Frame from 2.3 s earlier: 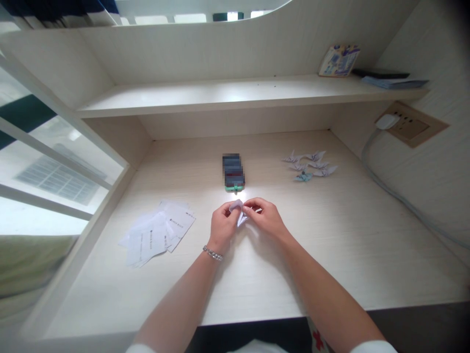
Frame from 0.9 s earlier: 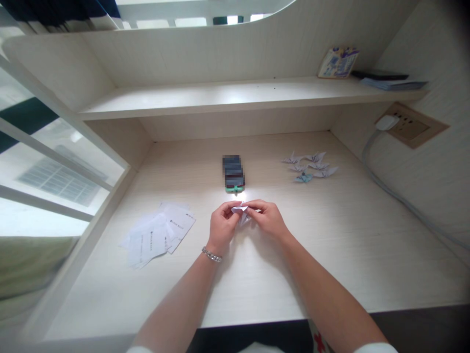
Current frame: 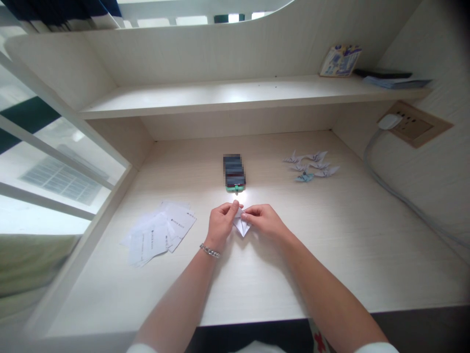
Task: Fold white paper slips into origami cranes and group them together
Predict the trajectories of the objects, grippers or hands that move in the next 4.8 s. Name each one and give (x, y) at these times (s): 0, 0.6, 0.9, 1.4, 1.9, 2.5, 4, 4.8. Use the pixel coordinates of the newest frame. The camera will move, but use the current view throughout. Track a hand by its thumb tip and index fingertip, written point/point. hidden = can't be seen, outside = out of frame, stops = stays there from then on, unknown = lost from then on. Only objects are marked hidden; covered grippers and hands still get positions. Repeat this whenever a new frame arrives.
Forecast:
folded white paper slip: (242, 223) (247, 212) (245, 214) (244, 215) (249, 210) (248, 212) stops
left hand: (238, 204)/(243, 208) (240, 206)/(244, 206) (243, 210)/(242, 207) stops
right hand: (242, 217)/(240, 219) (246, 210)/(244, 208) (246, 210)/(244, 212) (246, 210)/(242, 210) (249, 206)/(246, 208) (249, 212)/(244, 209) (248, 210)/(242, 207) (247, 209)/(240, 208)

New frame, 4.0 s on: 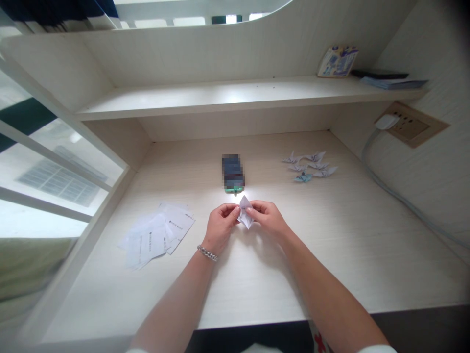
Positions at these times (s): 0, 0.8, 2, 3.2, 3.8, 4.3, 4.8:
folded white paper slip: (246, 213) (244, 216) (247, 225) (247, 228) (246, 225) (240, 217) (241, 215)
left hand: (241, 210)/(241, 208) (243, 213)/(242, 210) (249, 223)/(247, 224) (249, 225)/(248, 224) (248, 222)/(246, 224) (242, 212)/(241, 213) (241, 211)/(240, 210)

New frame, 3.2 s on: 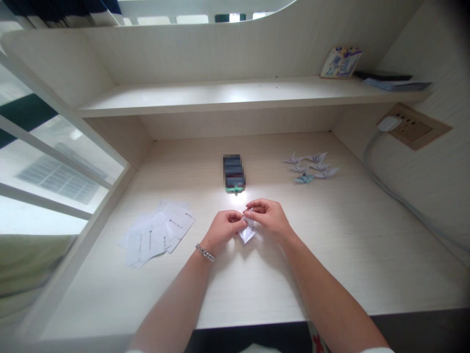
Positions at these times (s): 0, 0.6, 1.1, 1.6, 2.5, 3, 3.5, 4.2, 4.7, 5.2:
folded white paper slip: (248, 228) (247, 225) (241, 217) (242, 215) (244, 208) (246, 209) (242, 217) (242, 219) (244, 210) (248, 216)
left hand: (250, 225)/(249, 224) (249, 222)/(247, 224) (243, 212)/(242, 213) (242, 211)/(241, 210) (250, 225)/(246, 208) (244, 214)/(241, 203) (240, 214)/(240, 209) (241, 213)/(241, 210) (248, 216)/(244, 210) (250, 222)/(245, 211)
right hand: (246, 215)/(247, 208) (252, 204)/(248, 202) (243, 214)/(242, 208) (242, 217)/(241, 211) (246, 211)/(248, 204) (245, 212)/(246, 205) (249, 213)/(242, 208) (246, 215)/(245, 211) (248, 208)/(253, 205) (245, 212)/(248, 203)

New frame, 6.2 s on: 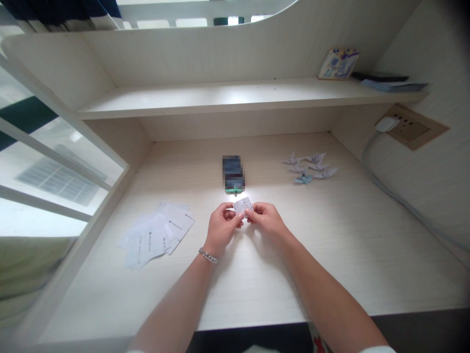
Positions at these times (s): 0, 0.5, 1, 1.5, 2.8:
folded white paper slip: (243, 207) (249, 213) (254, 209) (252, 212) (245, 210)
left hand: (245, 215)/(239, 208) (249, 220)/(244, 213) (249, 229)/(246, 213) (248, 218)/(247, 225) (245, 214)/(245, 218)
right hand: (245, 211)/(247, 216) (246, 212)/(248, 215) (253, 202)/(253, 204) (254, 199)/(251, 207) (249, 206)/(250, 213)

